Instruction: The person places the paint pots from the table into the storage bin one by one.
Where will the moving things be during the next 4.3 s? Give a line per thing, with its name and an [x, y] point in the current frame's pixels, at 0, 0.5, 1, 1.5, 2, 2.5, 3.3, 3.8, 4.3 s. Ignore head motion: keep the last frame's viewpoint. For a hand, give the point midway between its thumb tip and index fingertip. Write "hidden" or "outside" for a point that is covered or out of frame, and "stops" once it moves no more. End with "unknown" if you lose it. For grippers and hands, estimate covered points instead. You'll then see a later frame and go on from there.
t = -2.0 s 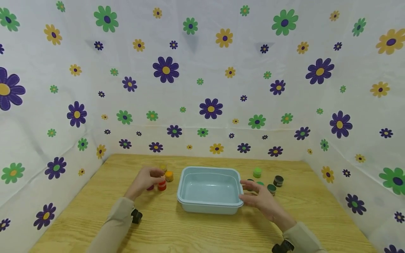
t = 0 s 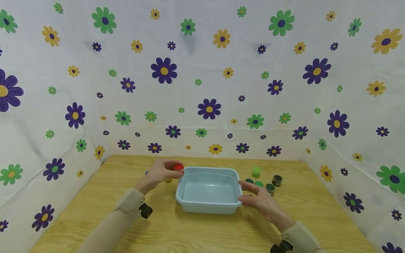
red paint pot: [179, 169] [195, 172] [209, 173] [219, 174] [224, 180] [225, 185] stops
left hand: [185, 168] [200, 170] [213, 171] [222, 173] [226, 179] [226, 184] [228, 182] [229, 181] [225, 176]

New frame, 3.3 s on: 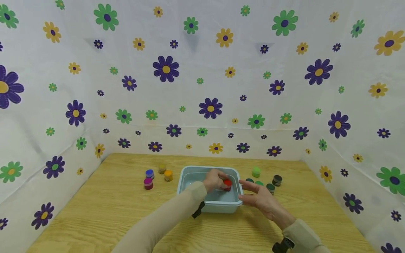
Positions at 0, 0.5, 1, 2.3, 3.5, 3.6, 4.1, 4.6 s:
left hand: [228, 182] [229, 181] [226, 175] [186, 165] [174, 171] [174, 172] [174, 173] [176, 166]

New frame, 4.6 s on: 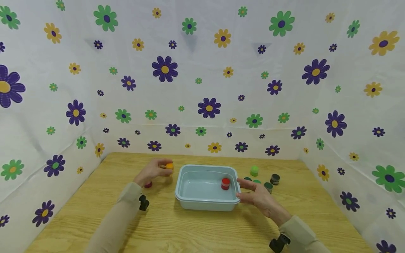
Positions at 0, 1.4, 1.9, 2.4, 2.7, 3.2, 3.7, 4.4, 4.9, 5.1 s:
orange paint pot: [170, 168] [194, 168] [206, 177] [215, 182] [219, 185] [222, 191] [221, 192] [226, 191] stops
left hand: [175, 165] [199, 166] [210, 174] [219, 181] [223, 183] [225, 189] stops

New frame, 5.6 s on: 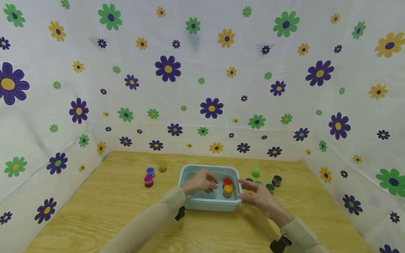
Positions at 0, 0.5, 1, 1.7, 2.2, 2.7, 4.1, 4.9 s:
magenta paint pot: [149, 181] [149, 181] [149, 181] [149, 181] [149, 181] [149, 182] [168, 173] [190, 173]
left hand: [219, 183] [209, 174] [189, 169] [165, 171] [155, 172] [155, 179] [174, 172] [196, 173]

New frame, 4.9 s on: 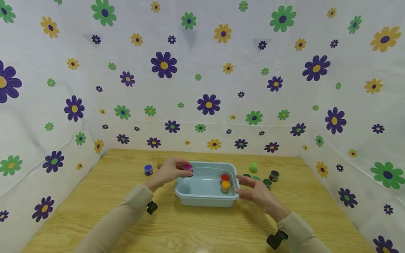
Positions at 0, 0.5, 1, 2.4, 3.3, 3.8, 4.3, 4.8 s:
magenta paint pot: [188, 169] [199, 170] [212, 173] [214, 179] stops
left hand: [194, 169] [205, 168] [216, 172] [216, 178] [217, 172] [218, 165] [200, 161] [185, 163]

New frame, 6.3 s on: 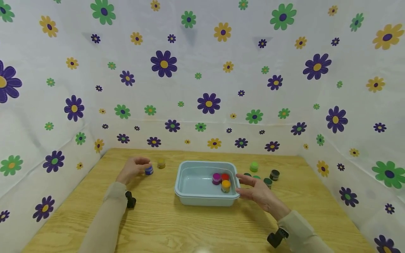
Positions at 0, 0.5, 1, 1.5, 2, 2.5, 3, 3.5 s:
blue paint pot: [149, 170] [148, 169] [150, 169] [159, 161] [173, 161] [189, 165] [203, 171] [209, 178]
left hand: [154, 161] [155, 167] [157, 165] [164, 158] [177, 158] [193, 164] [208, 171] [213, 176]

